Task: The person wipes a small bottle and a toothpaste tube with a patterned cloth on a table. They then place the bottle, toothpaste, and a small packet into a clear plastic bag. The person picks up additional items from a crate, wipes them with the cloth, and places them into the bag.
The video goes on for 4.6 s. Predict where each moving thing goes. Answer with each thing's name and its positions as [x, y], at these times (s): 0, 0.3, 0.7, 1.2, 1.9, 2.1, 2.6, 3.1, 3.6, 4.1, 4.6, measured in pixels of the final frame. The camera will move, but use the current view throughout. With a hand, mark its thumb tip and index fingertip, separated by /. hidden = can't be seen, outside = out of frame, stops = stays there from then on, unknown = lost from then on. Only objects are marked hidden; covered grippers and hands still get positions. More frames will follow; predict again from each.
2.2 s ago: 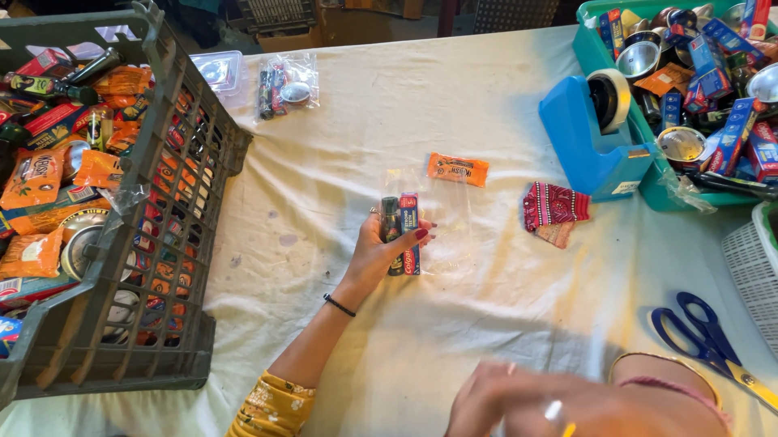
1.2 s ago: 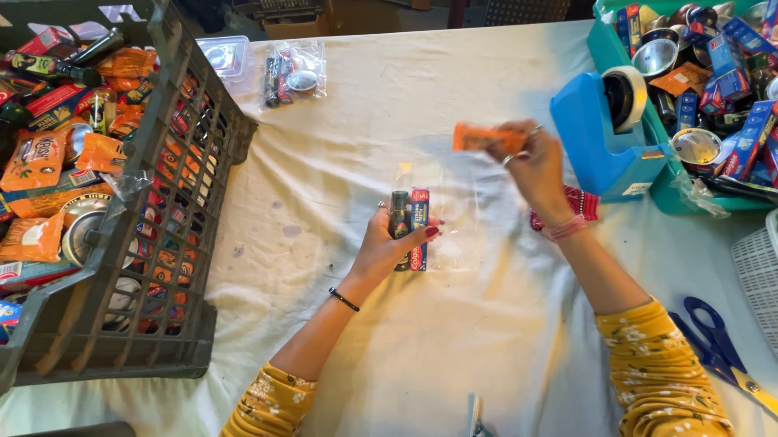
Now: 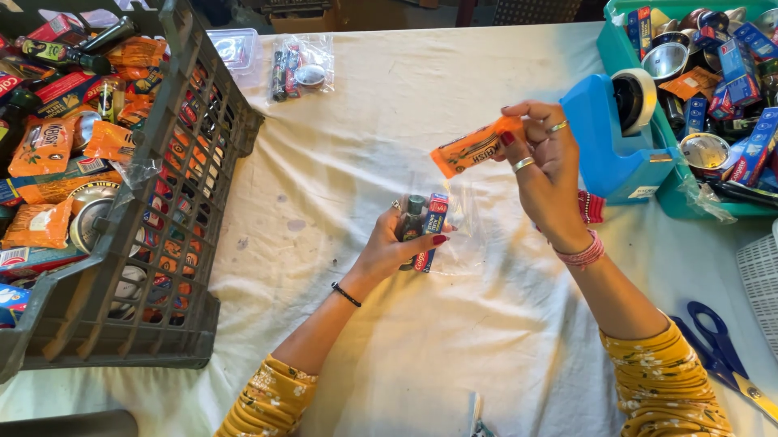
clear plastic bag with bottle and toothpaste: [433, 231] [433, 230] [426, 226] [424, 222] [420, 206] [421, 203] [419, 200] [419, 195] [419, 194] [420, 184] [422, 187]
small orange packet: [477, 148] [475, 184] [463, 199] [449, 213] [450, 209] [449, 210] [446, 205] [444, 205] [444, 201] stops
left hand: [439, 238]/[437, 210] [437, 235]/[437, 210] [433, 228]/[430, 214] [428, 220]/[422, 203] [411, 205]/[412, 190] [399, 196]/[412, 186] [387, 196]/[399, 194] [379, 192]/[394, 179] [383, 193]/[395, 180] [390, 202]/[380, 173] [388, 210]/[371, 171]
right hand: [507, 134]/[515, 111] [495, 161]/[478, 140] [475, 180]/[476, 174] [465, 191]/[479, 181] [452, 191]/[443, 195] [462, 180]/[459, 200] [453, 183]/[457, 205] [452, 187]/[447, 202] [452, 186]/[443, 191] [460, 180]/[452, 180] [460, 185]/[463, 164]

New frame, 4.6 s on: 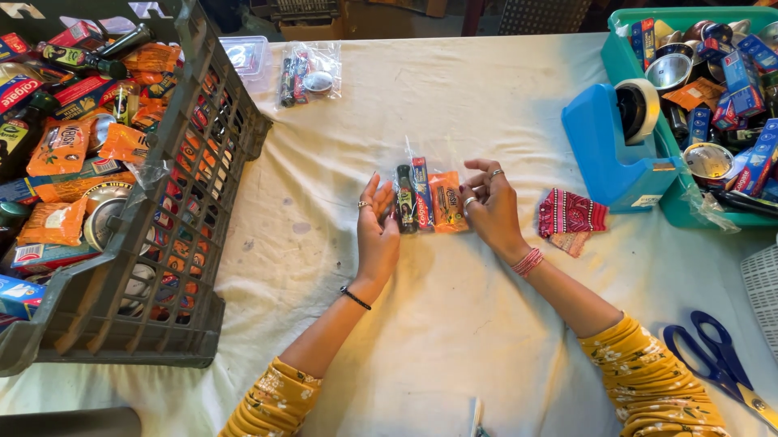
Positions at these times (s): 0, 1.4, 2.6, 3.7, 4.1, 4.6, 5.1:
clear plastic bag with bottle and toothpaste: [425, 191] [407, 156] [375, 80] stops
small orange packet: [447, 202] [427, 155] [389, 88] stops
left hand: [392, 213]/[376, 174] [461, 342]/[453, 293] [445, 324]/[441, 281] [77, 130]/[26, 111] [99, 143]/[26, 104] [72, 95]/[37, 103] [48, 73]/[4, 55]
right hand: [464, 189]/[466, 168] [403, 193]/[390, 160] [436, 174]/[428, 152] [482, 222]/[475, 208] stops

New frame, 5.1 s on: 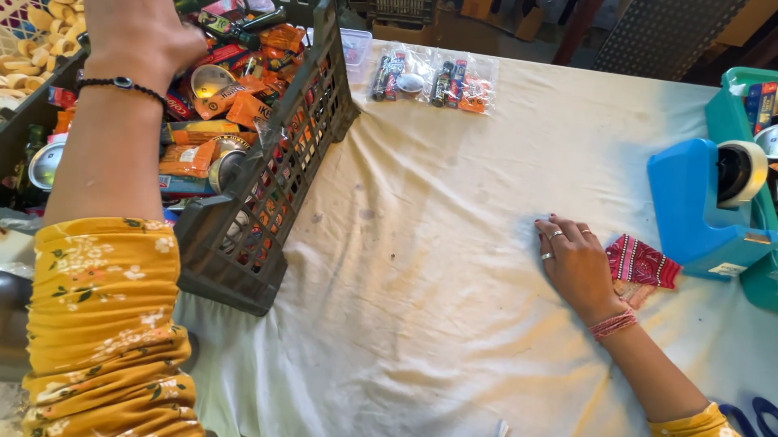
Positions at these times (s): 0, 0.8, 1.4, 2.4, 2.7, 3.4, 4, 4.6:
small round silver lid: outside outside outside hidden hidden hidden hidden [527, 228]
left hand: [200, 26]/[172, 5] [210, 83]/[186, 54] unknown
right hand: [547, 239]/[541, 223] [547, 239]/[541, 223] [550, 239]/[545, 222] [747, 192]/[776, 165] outside outside [538, 258]/[531, 220] [540, 251]/[530, 226]

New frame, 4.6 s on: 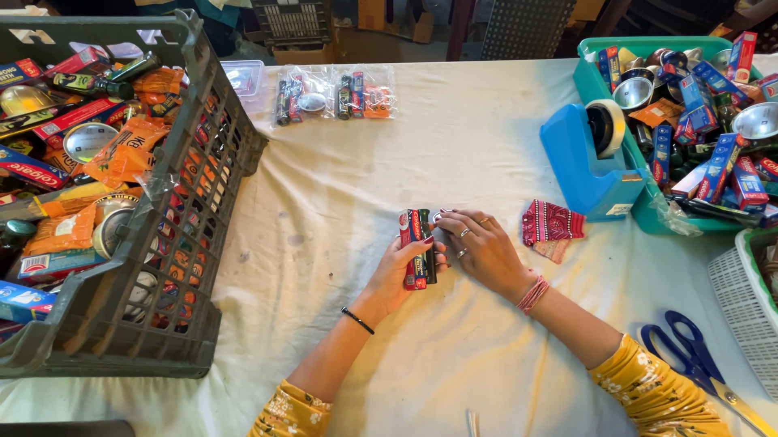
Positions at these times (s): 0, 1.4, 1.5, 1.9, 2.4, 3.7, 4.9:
red patterned cloth: [551, 227] [551, 227] [551, 227] [551, 227] [551, 227] [551, 227] [534, 217]
red and blue toothpaste box: [413, 249] [411, 248] [410, 247] [410, 247] [406, 243] [402, 241] [406, 229]
small dark green bottle: [428, 248] [427, 247] [425, 246] [425, 245] [422, 240] [418, 233] [414, 220]
small round silver lid: [441, 221] [444, 224] [444, 224] [446, 222] [408, 191] stops
left hand: [427, 239]/[434, 225] [426, 240]/[431, 228] [424, 239]/[430, 226] [422, 238]/[430, 221] [413, 233]/[424, 215] [393, 219]/[417, 216] [430, 242]/[415, 213]
right hand: [457, 240]/[440, 220] [453, 248]/[445, 227] [453, 245]/[447, 229] [457, 242]/[452, 229] [434, 276]/[434, 238] [451, 251]/[448, 236] [516, 222]/[550, 213]

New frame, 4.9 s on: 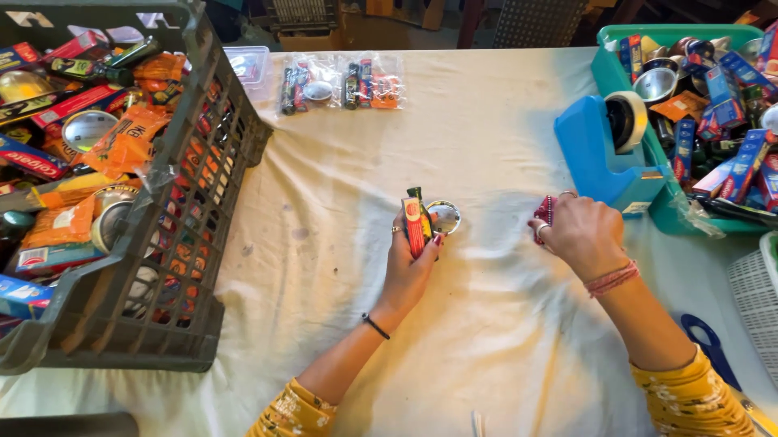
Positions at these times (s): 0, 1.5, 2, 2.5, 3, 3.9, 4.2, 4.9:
red patterned cloth: [546, 216] [454, 249] [465, 237] [457, 232] [470, 225] [448, 237] [437, 238] [446, 224]
red and blue toothpaste box: [413, 226] [417, 229] [444, 237] [412, 233] [381, 228] stops
small dark green bottle: [422, 216] [438, 241] [459, 247] [441, 237] [454, 231] [438, 232] [442, 231] [435, 241]
left hand: [438, 239]/[423, 209] [435, 235]/[431, 224] [461, 261]/[452, 225] [425, 238]/[407, 195] [453, 258]/[443, 218] [420, 229]/[436, 216] [414, 228]/[441, 214] [409, 223]/[439, 217]
right hand: [527, 220]/[563, 213] [465, 258]/[468, 238] [472, 249]/[473, 227] [471, 244]/[465, 226] [480, 238]/[475, 217] [471, 261]/[449, 228] [458, 270]/[440, 234] [446, 279]/[437, 235]

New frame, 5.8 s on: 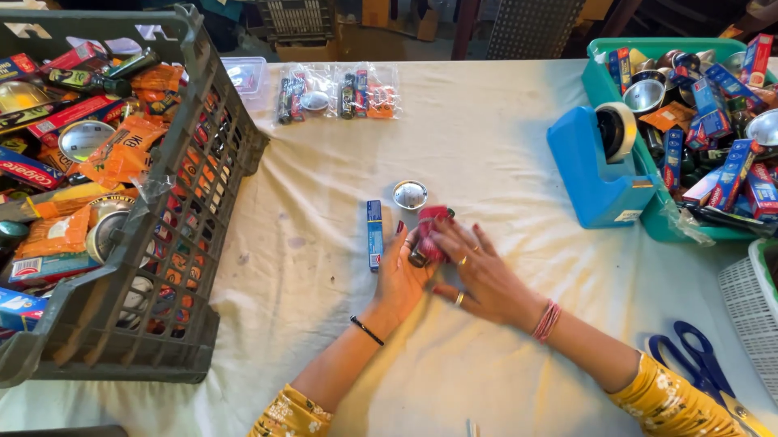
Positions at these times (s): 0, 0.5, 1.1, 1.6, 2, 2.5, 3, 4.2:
red patterned cloth: [433, 229] [440, 223] [425, 236] [466, 221] [456, 223] [437, 231] [473, 224] [445, 225]
small dark green bottle: [424, 248] [426, 246] [437, 233] [450, 252] [448, 252] [434, 251] [457, 259] [430, 247]
left hand: [399, 229]/[424, 221] [394, 226]/[426, 223] [424, 241]/[434, 229] [444, 257]/[447, 235] [447, 256]/[444, 235] [441, 257]/[437, 225] [465, 285]/[458, 237] [440, 260]/[435, 228]
right hand: [434, 293]/[433, 236] [436, 288]/[434, 233] [461, 269]/[437, 240] [482, 227]/[471, 221] [474, 236]/[466, 214] [463, 261]/[443, 229] [485, 232]/[475, 220] [469, 260]/[447, 230]

